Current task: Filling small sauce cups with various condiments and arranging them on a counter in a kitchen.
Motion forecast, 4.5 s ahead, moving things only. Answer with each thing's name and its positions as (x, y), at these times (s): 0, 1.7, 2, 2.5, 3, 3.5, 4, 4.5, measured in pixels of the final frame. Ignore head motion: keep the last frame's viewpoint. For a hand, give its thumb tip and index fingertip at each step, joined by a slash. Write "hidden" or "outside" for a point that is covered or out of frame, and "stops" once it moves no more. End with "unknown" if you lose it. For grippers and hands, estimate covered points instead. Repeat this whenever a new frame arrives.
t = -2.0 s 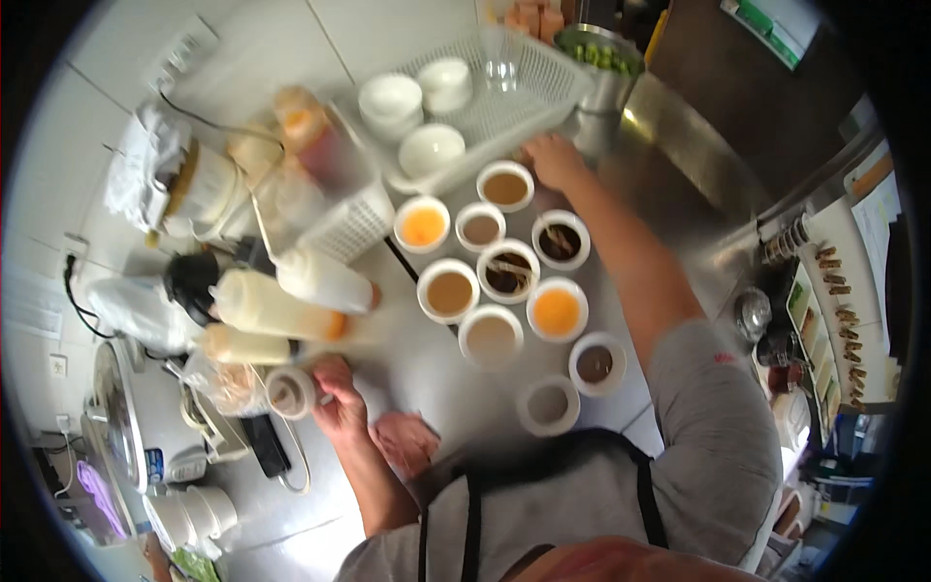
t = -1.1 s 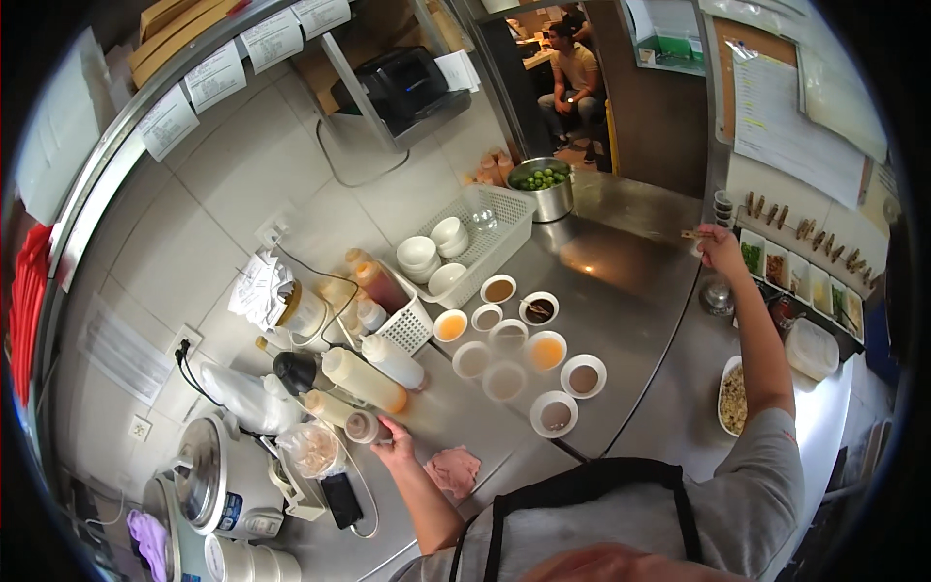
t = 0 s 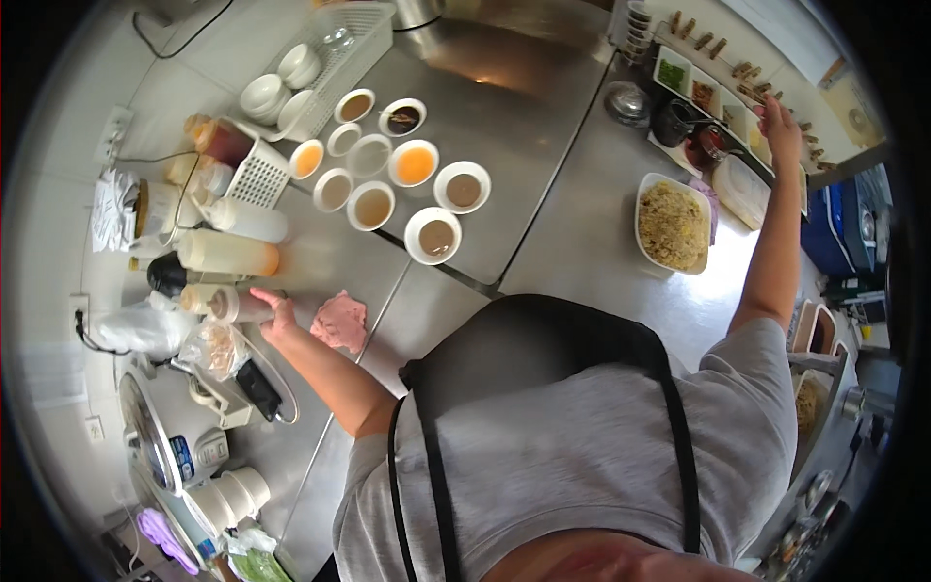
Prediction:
wooden clothespin: (765, 96) hidden hidden hidden hidden (812, 141) (817, 168) (784, 124)
left hand: (256, 310)/(271, 291) (282, 306)/(280, 299) (323, 318)/(315, 320) (321, 312)/(312, 315) (315, 315)/(306, 319) stops
right hand: (767, 97)/(765, 91) (735, 79)/(732, 64) (741, 60)/(737, 54) (731, 54)/(728, 45) (740, 59)/(741, 54) (824, 153)/(820, 148) (824, 171)/(825, 173) (790, 122)/(791, 119)

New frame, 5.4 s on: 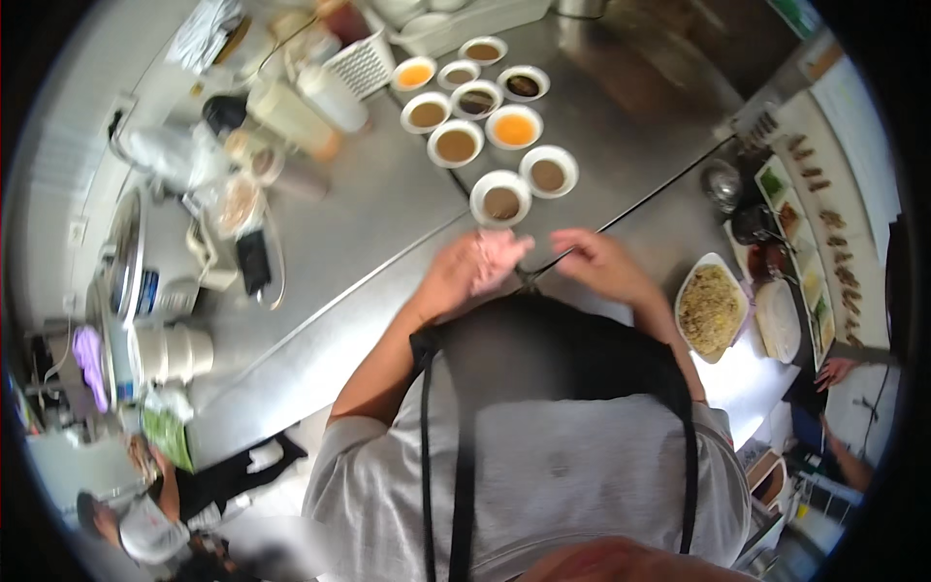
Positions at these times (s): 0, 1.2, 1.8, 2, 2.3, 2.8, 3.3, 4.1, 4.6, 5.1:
pink cloth: (498, 256) (622, 295) (612, 274) (604, 272) (623, 265) (620, 249) (622, 247) (619, 255) (622, 249) (622, 247)
white bowl of grey-brown sauce: (500, 201) (510, 225) (523, 230) (520, 230) (523, 236) (527, 242) (529, 236) (527, 231) (526, 240) (522, 240)
left hand: (475, 238)/(498, 239) (518, 253)/(506, 189) (529, 258)/(518, 190) (527, 259)/(515, 188) (527, 266)/(520, 193) (531, 271)/(522, 194) (540, 266)/(518, 191) (525, 259)/(533, 191) (522, 266)/(546, 201) (524, 269)/(541, 203)
right hand: (571, 258)/(563, 237) (602, 254)/(608, 253) (588, 227)/(589, 226) (585, 221)/(581, 224) (568, 212)/(568, 211) (561, 242)/(554, 234) (565, 247)/(558, 239) (557, 253)/(550, 250) (564, 242)/(557, 235) (563, 245)/(556, 240)

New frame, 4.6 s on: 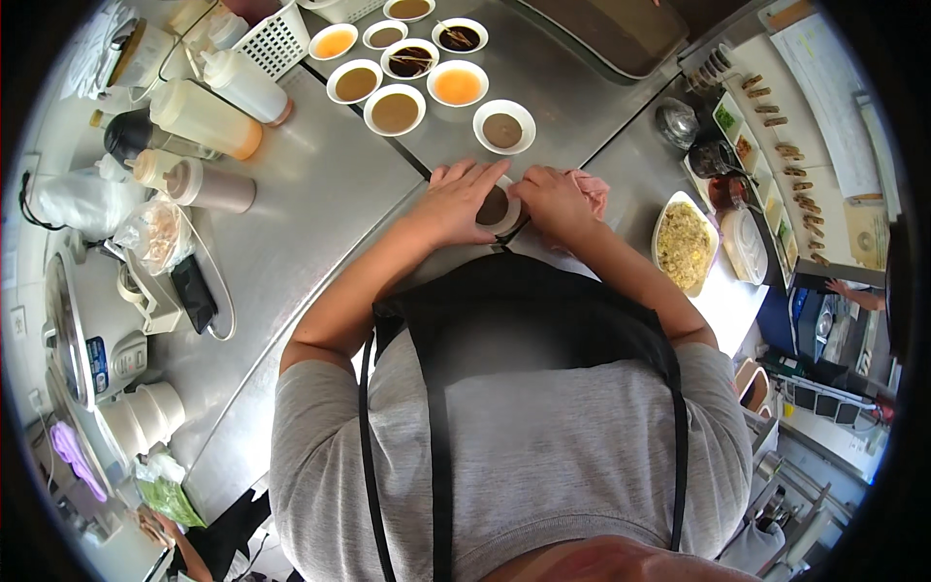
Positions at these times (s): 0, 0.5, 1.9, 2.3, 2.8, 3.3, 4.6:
pink cloth: (586, 196) (586, 195) (565, 184) (562, 186) (550, 194) (562, 192) (562, 192)
white bowl of grey-brown sauce: (493, 205) (489, 207) (440, 160) stops
left hand: (487, 232)/(504, 158) (489, 234)/(500, 162) (502, 153)/(509, 77) (526, 150)/(518, 82) (503, 143)/(480, 89) (350, 91)/(337, 100) (381, 54)/(377, 15)
right hand: (527, 199)/(519, 192) (528, 202)/(519, 198) (533, 116)/(525, 112) (549, 129)/(541, 127) (544, 182)/(549, 143) (504, 25)/(497, 41) (476, 14)/(461, 30)

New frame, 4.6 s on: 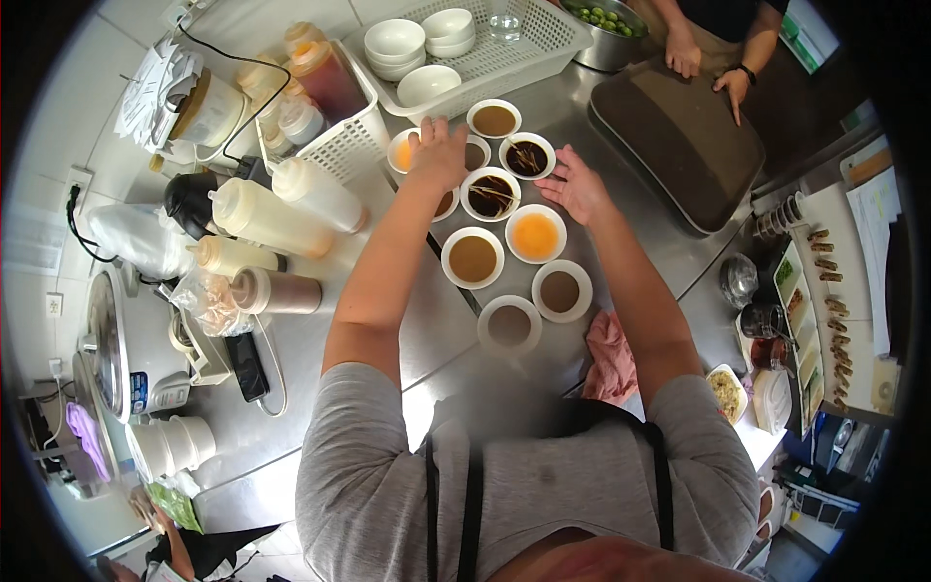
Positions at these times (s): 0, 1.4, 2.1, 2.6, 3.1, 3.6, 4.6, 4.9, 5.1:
white bowl of grey-brown sauce: (561, 291) (561, 291) (561, 291) (561, 291) (561, 291) (561, 291) (538, 249) (521, 218) (519, 215)
white bowl of dark sauce with ginger: (527, 156) (532, 157) (550, 110) (541, 98) stops
white bowl of dark sauce with ginger: (490, 195) (490, 195) (490, 195) (490, 195) (497, 194) (488, 172) (479, 171) stops
white bowl of orange sauce: (535, 234) (535, 234) (535, 234) (535, 234) (537, 229) (535, 166) (530, 152) stops
small white cup of brown sauce: (468, 153) (459, 136) stops
left hand: (463, 170)/(463, 122) (467, 164)/(446, 129) (421, 228)/(399, 195) (477, 230)/(461, 178) (499, 221)/(492, 161) (493, 198)/(471, 141) (504, 354)/(526, 290) (493, 356)/(523, 297) (509, 346)/(539, 288)
right hand: (565, 141)/(547, 150) (556, 157)/(552, 150) (570, 119)/(567, 112) (547, 125)/(564, 105) (536, 257)/(535, 192) (533, 187)/(536, 130) (538, 274)/(528, 220) (514, 246)/(508, 191) (521, 249)/(515, 185)

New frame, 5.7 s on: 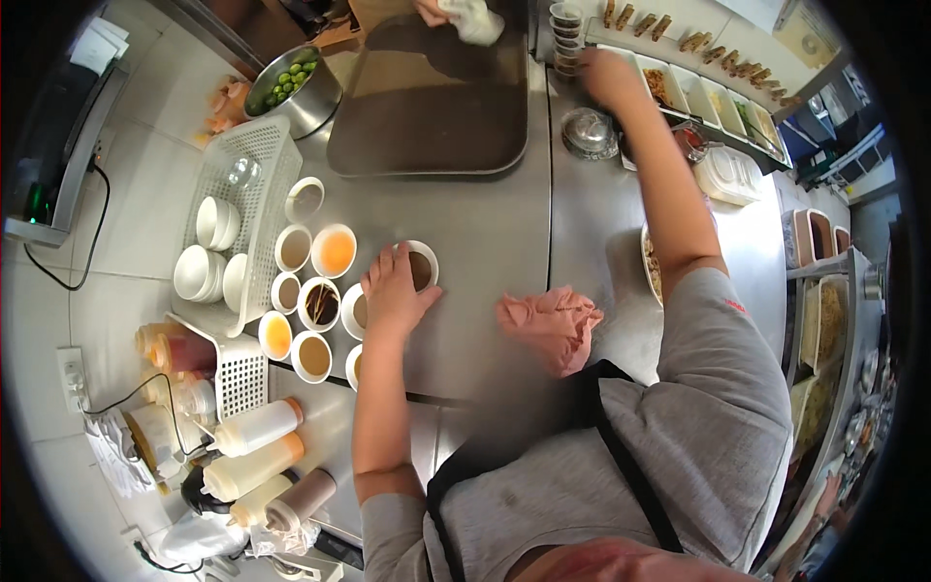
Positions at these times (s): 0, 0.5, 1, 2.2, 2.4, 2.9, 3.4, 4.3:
white bowl of grey-brown sauce: (412, 269) (393, 266) stops
left hand: (437, 289)/(405, 239) (409, 283)/(368, 252) (336, 400)/(316, 396) (336, 402)/(322, 401) (338, 405)/(322, 404) (335, 417)/(321, 414) (333, 414)/(321, 411) (334, 406)/(321, 405)
right hand: (589, 75)/(587, 66) (626, 84)/(625, 86) (627, 78)/(627, 82) (335, 217)/(338, 213) (333, 218)/(337, 213) (477, 23)/(474, 27) (603, 52)/(614, 62) (614, 29)/(616, 31)

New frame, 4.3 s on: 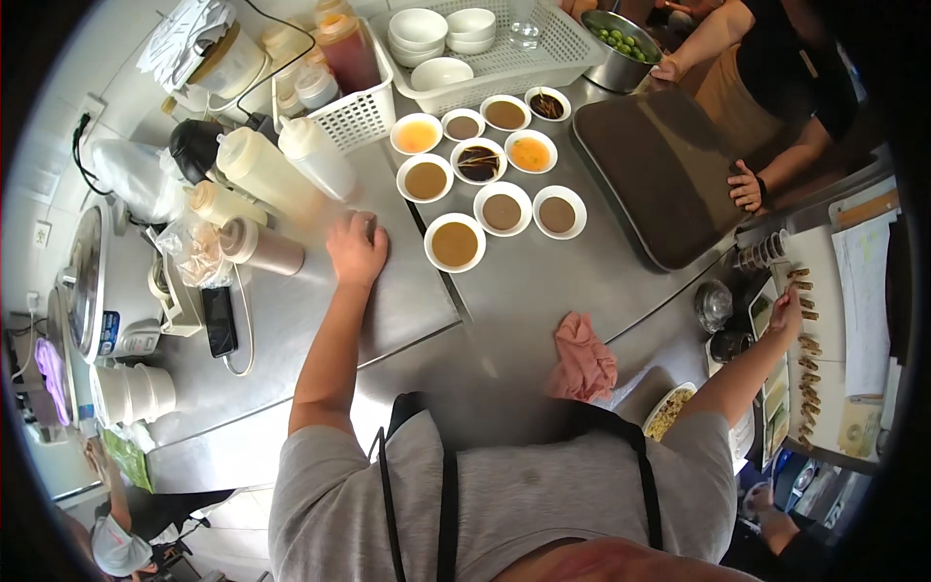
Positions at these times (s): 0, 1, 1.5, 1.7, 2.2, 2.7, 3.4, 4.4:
squeeze bottle of brown sauce: (262, 247) (262, 247) (262, 247) (262, 247) (253, 248) (264, 254) (491, 531) outside
pink cloth: (582, 359) (582, 359) (582, 359) (582, 359) (582, 359) (491, 356) (568, 426) (568, 426)
left hand: (375, 229)/(367, 216) (391, 227)/(381, 211) (393, 228)/(379, 212) (356, 227)/(325, 206) (272, 210)/(237, 190) (267, 223)/(244, 195) (487, 530)/(528, 495) outside/(284, 568)
right hand: (780, 276)/(779, 278) (431, 120)/(436, 115) (473, 129)/(486, 132) (572, 201)/(574, 199) (505, 402)/(503, 374) (504, 376)/(506, 359) (455, 538)/(517, 504) outside/(331, 554)

